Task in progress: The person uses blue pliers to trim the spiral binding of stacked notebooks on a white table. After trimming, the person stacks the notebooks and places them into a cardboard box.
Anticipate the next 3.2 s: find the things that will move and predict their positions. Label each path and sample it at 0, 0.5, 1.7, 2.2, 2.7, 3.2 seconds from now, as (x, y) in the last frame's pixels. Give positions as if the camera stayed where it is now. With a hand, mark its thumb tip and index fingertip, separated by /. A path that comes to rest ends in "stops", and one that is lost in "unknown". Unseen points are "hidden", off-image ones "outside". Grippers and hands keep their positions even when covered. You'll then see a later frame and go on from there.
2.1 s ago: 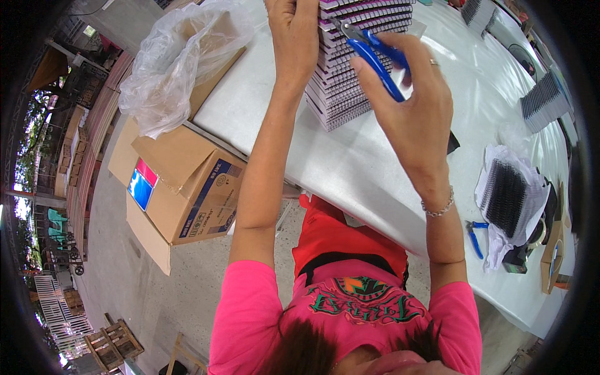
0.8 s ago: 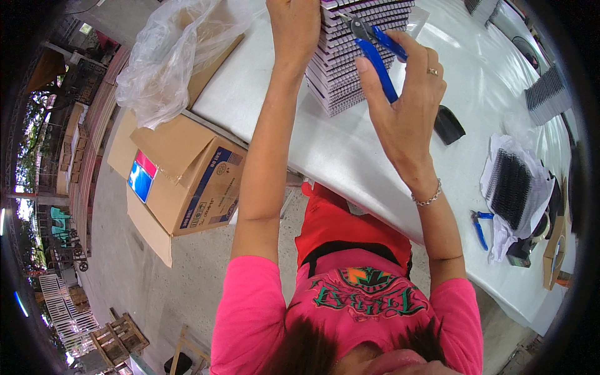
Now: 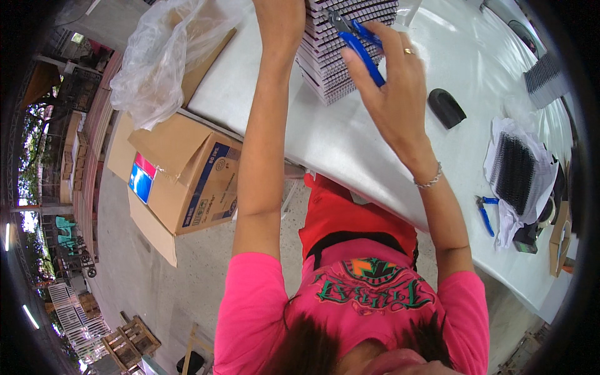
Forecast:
blue-handled cutting pliers: (357, 41) (355, 46) (346, 56) (350, 49) (351, 54) (359, 58)
stack of purple spiral notebooks: (341, 39) (339, 44) (334, 49) stops
right hand: (345, 56)/(359, 37) (344, 62)/(364, 30) (339, 69)/(342, 59) (335, 64)/(349, 43) (337, 70)/(358, 41) (346, 68)/(362, 40)

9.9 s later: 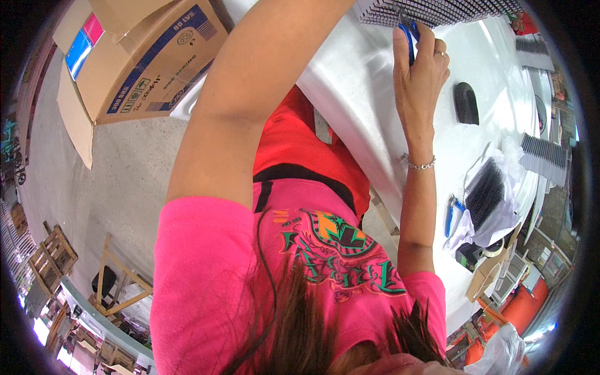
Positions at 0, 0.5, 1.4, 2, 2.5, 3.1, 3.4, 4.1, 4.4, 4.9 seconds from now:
blue-handled cutting pliers: (410, 34) (400, 22) (401, 55) (392, 48) (390, 45) (393, 45) (387, 38) stops
stack of purple spiral notebooks: hidden hidden outside outside outside (394, 7) (394, 8) (392, 11) stops
right hand: (391, 34)/(413, 23) (393, 32)/(392, 28) (385, 53)/(397, 48) (372, 49)/(398, 36) (374, 43)/(392, 32) (377, 46)/(398, 35) (372, 39)/(394, 29) (371, 41)/(393, 31) stops

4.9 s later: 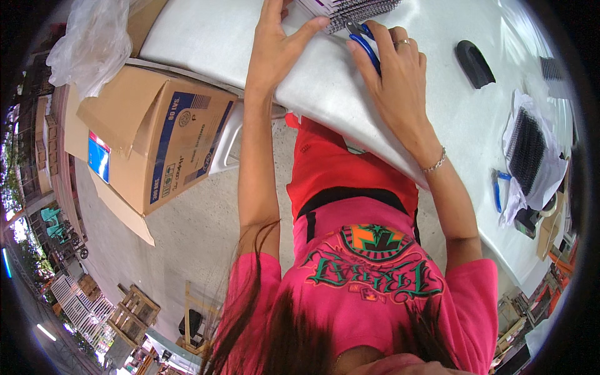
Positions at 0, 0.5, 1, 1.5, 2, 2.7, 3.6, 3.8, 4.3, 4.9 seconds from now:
blue-handled cutting pliers: (363, 40) (370, 55) (358, 40) (360, 38) (352, 32) (350, 35) (341, 33) (348, 34) (346, 41) (392, 38)
stack of purple spiral notebooks: (347, 9) (347, 9) (351, 10) (349, 10) (351, 8) (351, 11) (354, 10) (355, 2) outside outside
right hand: (348, 51)/(365, 28) (358, 34)/(356, 40) (346, 47)/(361, 32) (350, 52)/(365, 36) (350, 42)/(361, 38) (343, 48)/(355, 46) (338, 37)/(360, 47) (346, 40)/(366, 42) (343, 49)/(359, 40) (380, 45)/(390, 38)

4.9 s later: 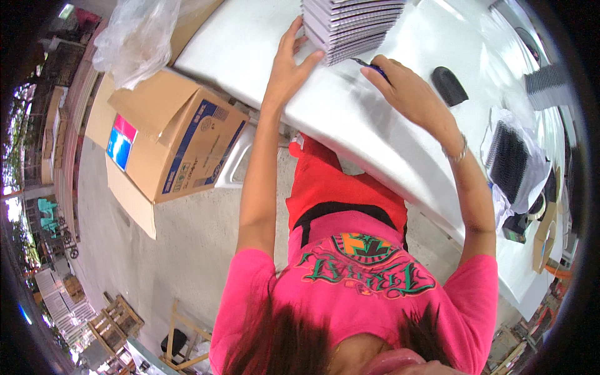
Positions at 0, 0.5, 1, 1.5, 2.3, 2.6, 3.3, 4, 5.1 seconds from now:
blue-handled cutting pliers: (375, 68) (467, 140) (496, 108) (486, 108) (464, 131) (497, 118) (465, 126) (468, 134) (468, 134)
stack of purple spiral notebooks: (349, 22) outside outside outside outside outside outside outside outside
left hand: (326, 55)/(298, 19) (316, 72)/(289, 28) (304, 70)/(285, 36) (299, 69)/(270, 42) (297, 64)/(269, 42) (299, 62)/(274, 39) (295, 56)/(289, 41) (303, 53)/(304, 37) (334, 72)/(293, 24)
right hand: (364, 74)/(374, 70) (461, 137)/(469, 125) (483, 106)/(496, 93) (494, 108)/(485, 101) (467, 131)/(469, 122) (496, 128)/(496, 117) (474, 132)/(470, 123) (369, 73)/(384, 35) (359, 58)/(370, 36)

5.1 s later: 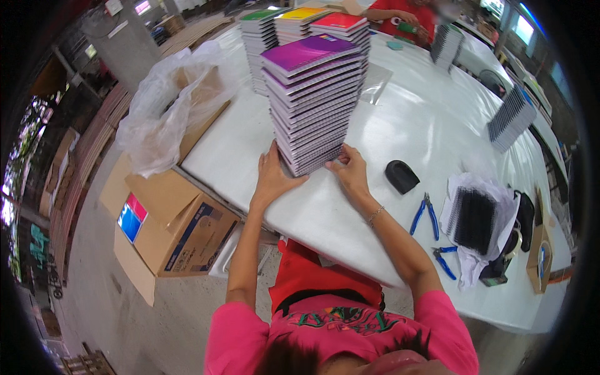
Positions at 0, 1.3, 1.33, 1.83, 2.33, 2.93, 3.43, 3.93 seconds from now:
stack of purple spiral notebooks: (314, 108) (226, 100) (224, 98) (214, 85) (217, 72) (223, 61) (234, 53) (201, 56)
left hand: (306, 180)/(272, 139) (260, 151)/(215, 146) (260, 148)/(214, 145) (247, 129)/(207, 128) (244, 114)/(209, 112) (248, 101)/(217, 93) (253, 93)/(226, 81) (224, 102)/(195, 92)
right hand: (325, 166)/(334, 144) (263, 132)/(265, 116) (262, 130)/(262, 116) (256, 125)/(253, 123) (254, 128)/(250, 126) (249, 130)/(245, 129) (247, 130)/(244, 130) (227, 131)/(222, 130)

